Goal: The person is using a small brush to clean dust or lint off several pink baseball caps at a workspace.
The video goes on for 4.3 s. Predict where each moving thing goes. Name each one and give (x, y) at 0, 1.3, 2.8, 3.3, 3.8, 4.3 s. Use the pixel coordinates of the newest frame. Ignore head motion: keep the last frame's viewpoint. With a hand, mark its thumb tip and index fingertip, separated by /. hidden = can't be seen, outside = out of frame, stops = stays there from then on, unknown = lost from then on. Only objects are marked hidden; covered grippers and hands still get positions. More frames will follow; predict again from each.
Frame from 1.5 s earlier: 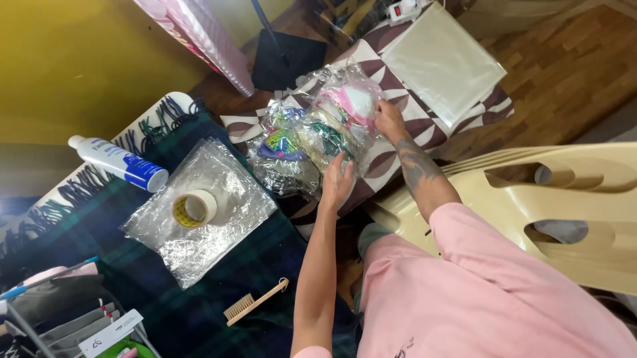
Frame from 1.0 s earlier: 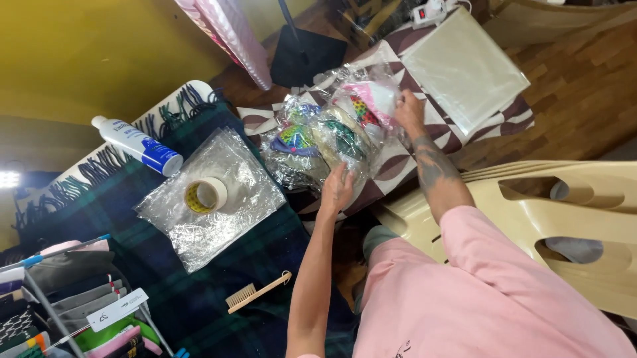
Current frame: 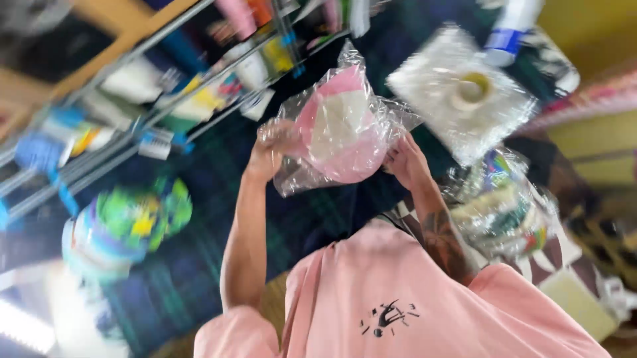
pink and white baseball cap: (340, 127) (247, 180) (228, 173) (233, 157) (224, 158) (224, 158)
clear plastic cap bag: (336, 127) (242, 180) (229, 178) (247, 170) (260, 171) (257, 169)
left hand: (287, 136)/(293, 125) (210, 181)/(203, 178) (226, 161)/(204, 144) (215, 137)/(210, 135) (282, 176)/(281, 180) (312, 168)/(294, 169)
right hand: (401, 137)/(392, 130) (230, 183)/(223, 176) (227, 172)/(257, 175) (294, 184)/(294, 198) (326, 193)/(321, 201) (322, 204)/(319, 210)

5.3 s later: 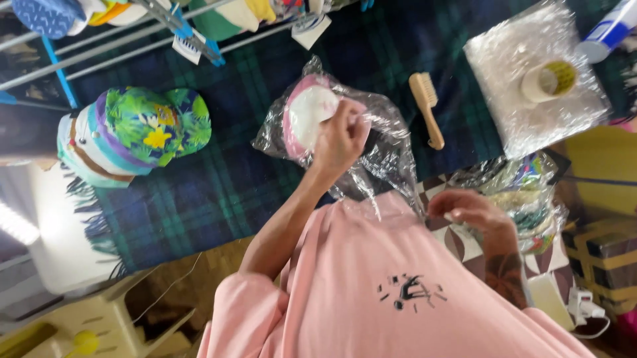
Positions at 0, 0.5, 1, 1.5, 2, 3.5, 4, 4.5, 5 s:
pink and white baseball cap: (318, 117) (335, 123) (332, 121) (323, 110) (365, 85) (348, 99) stops
clear plastic cap bag: (343, 139) (361, 139) (366, 135) (318, 123) (169, 153) (359, 105) (484, 109) (537, 80) (505, 78)
left hand: (361, 119)/(362, 114) (313, 99)/(303, 87) (291, 98)/(294, 102) (223, 106)/(231, 110) (63, 240)/(78, 232) (321, 98)/(306, 74) (427, 61)/(406, 67) outside (394, 54)/(387, 62)
right hand: (451, 215)/(427, 207) (409, 154)/(405, 151) (403, 149)/(396, 158) (354, 115)/(352, 107) (397, 101)/(405, 81) (448, 115)/(443, 112) (591, 101)/(570, 115) (574, 113)/(555, 119) (576, 138)/(558, 140)

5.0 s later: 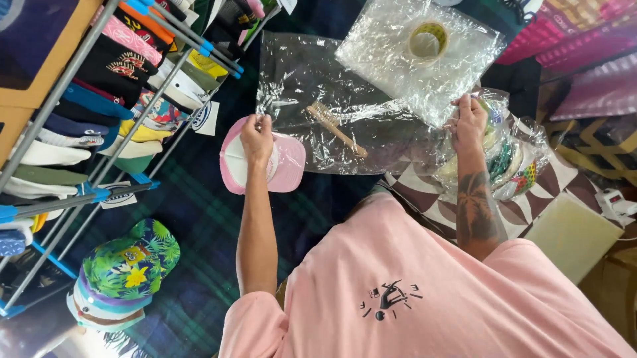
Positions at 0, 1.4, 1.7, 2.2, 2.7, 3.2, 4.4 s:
pink and white baseball cap: (267, 159) (251, 158) (246, 145) (204, 175) (219, 195) (181, 203) (206, 188)
clear plastic cap bag: (348, 104) (300, 30) (295, 69) stops
small wooden brush: (335, 129) (335, 129) (335, 129) (320, 148) (294, 183) (245, 216) (276, 200)
left hand: (269, 115)/(269, 123) (271, 179)/(266, 193) (272, 173)/(271, 183) (208, 201)/(207, 194) (215, 231)/(204, 214) (180, 240)/(176, 218) (199, 226)/(199, 206)
right hand: (470, 93)/(456, 102) (328, 30)/(333, 14) (332, 116)/(340, 111) (330, 169)/(329, 163) (303, 191)/(308, 199) (248, 221)/(268, 230) (283, 202)/(298, 212)

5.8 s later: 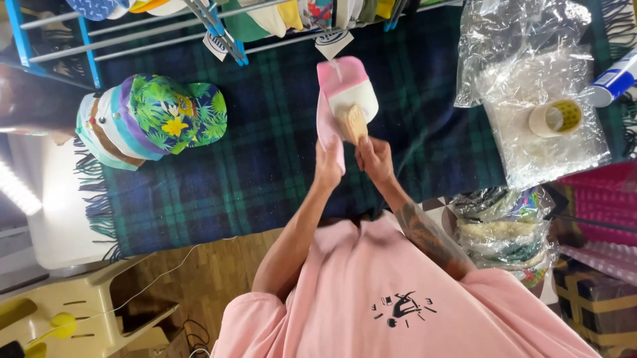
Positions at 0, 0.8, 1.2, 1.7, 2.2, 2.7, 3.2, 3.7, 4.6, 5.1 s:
pink and white baseball cap: (343, 99) (318, 80) (309, 94) (308, 106) (323, 127) (339, 140) (319, 127) (325, 118) (293, 93) (306, 94)
small wooden brush: (355, 127) (348, 134) (353, 137) (346, 127) (365, 83) (316, 126) (366, 82) (331, 143) (353, 90) (393, 77)
left hand: (338, 134)/(337, 105) (294, 115)/(306, 88) (251, 113)/(285, 82) (285, 108)/(308, 123) (285, 105)/(282, 135) (314, 86)/(341, 106) (269, 94)/(283, 94) (300, 89)/(309, 122) (262, 89)/(290, 99) (263, 91)/(283, 87)
right hand: (362, 133)/(358, 161) (355, 140)/(353, 163) (362, 142)/(362, 161) (356, 130)/(370, 145) (375, 86)/(390, 89) (327, 127)/(353, 116) (375, 82)/(377, 107) (344, 136)/(353, 125) (364, 92)/(380, 105) (404, 80)/(386, 109)

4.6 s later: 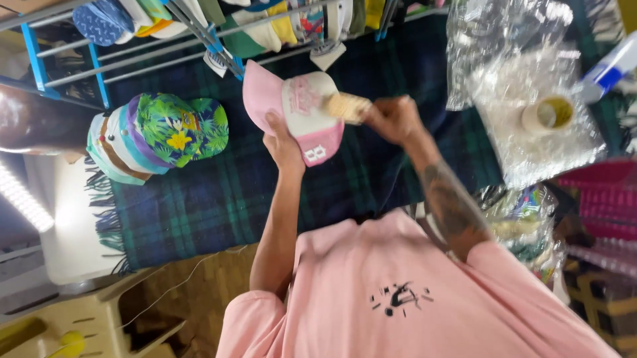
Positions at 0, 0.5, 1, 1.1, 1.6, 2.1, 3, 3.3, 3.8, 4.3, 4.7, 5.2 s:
pink and white baseball cap: (297, 111) (308, 112) (326, 117) (318, 122) (309, 124) (303, 99) (322, 121) (337, 125) (352, 90) (364, 76) (367, 80) (363, 94)
small wooden brush: (353, 108) (390, 96) (368, 99) (362, 97) (353, 106) (362, 119) (376, 111) (401, 101) (409, 68) (437, 77) (448, 84) (440, 96)
white cardboard cap insert: hidden hidden hidden hidden hidden hidden hidden hidden (343, 130) (311, 137) (322, 99) (322, 99)
left hand: (267, 108)/(294, 117) (268, 110)/(287, 107) (354, 172)/(341, 120) (356, 171)/(336, 129) (270, 105)/(291, 122) (278, 103)/(280, 88) (339, 114)/(336, 111) (343, 130)/(344, 130) (314, 164)/(313, 149) (282, 141)/(269, 138) (421, 219)/(415, 211) (435, 224)/(440, 213)
right hand: (364, 110)/(379, 122) (401, 98)/(386, 125) (380, 91)/(364, 125) (376, 93)/(356, 129) (362, 114)/(357, 137) (335, 165)/(350, 127) (357, 145)/(361, 125) (379, 132)/(391, 125) (398, 97)/(406, 88) (400, 103)/(413, 107) (405, 113)/(418, 110) (403, 123)/(415, 120)

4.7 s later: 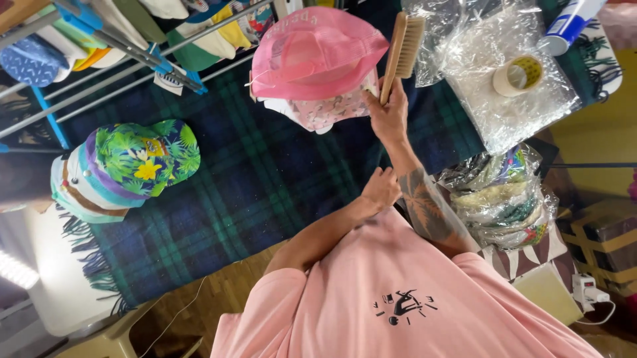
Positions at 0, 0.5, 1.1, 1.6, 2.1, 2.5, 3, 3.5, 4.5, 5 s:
pink and white baseball cap: (317, 66) (316, 80) (316, 98) (303, 95) (285, 94) (279, 105) (308, 96) (298, 104) (280, 95) (277, 97)
small wooden brush: (400, 56) (395, 69) (393, 86) (371, 76) (357, 69) (341, 87) (312, 127) (316, 136) (323, 153) (279, 130)
left hand: (402, 194)/(395, 187) (417, 196)/(420, 184) (460, 175)/(458, 170) (370, 171)/(371, 169) (314, 140)/(296, 118) (282, 140)/(279, 129) (296, 157)/(290, 134) (275, 155)/(278, 138) (273, 142)/(276, 130) (244, 130)/(245, 122)
right hand: (363, 92)/(375, 87) (363, 104)/(374, 99) (364, 120)/(374, 115) (346, 113)/(354, 109) (334, 111)/(340, 102) (335, 112)/(341, 114) (309, 125)/(303, 123) (296, 136)/(294, 141) (298, 126)/(292, 118) (286, 148)/(280, 122)

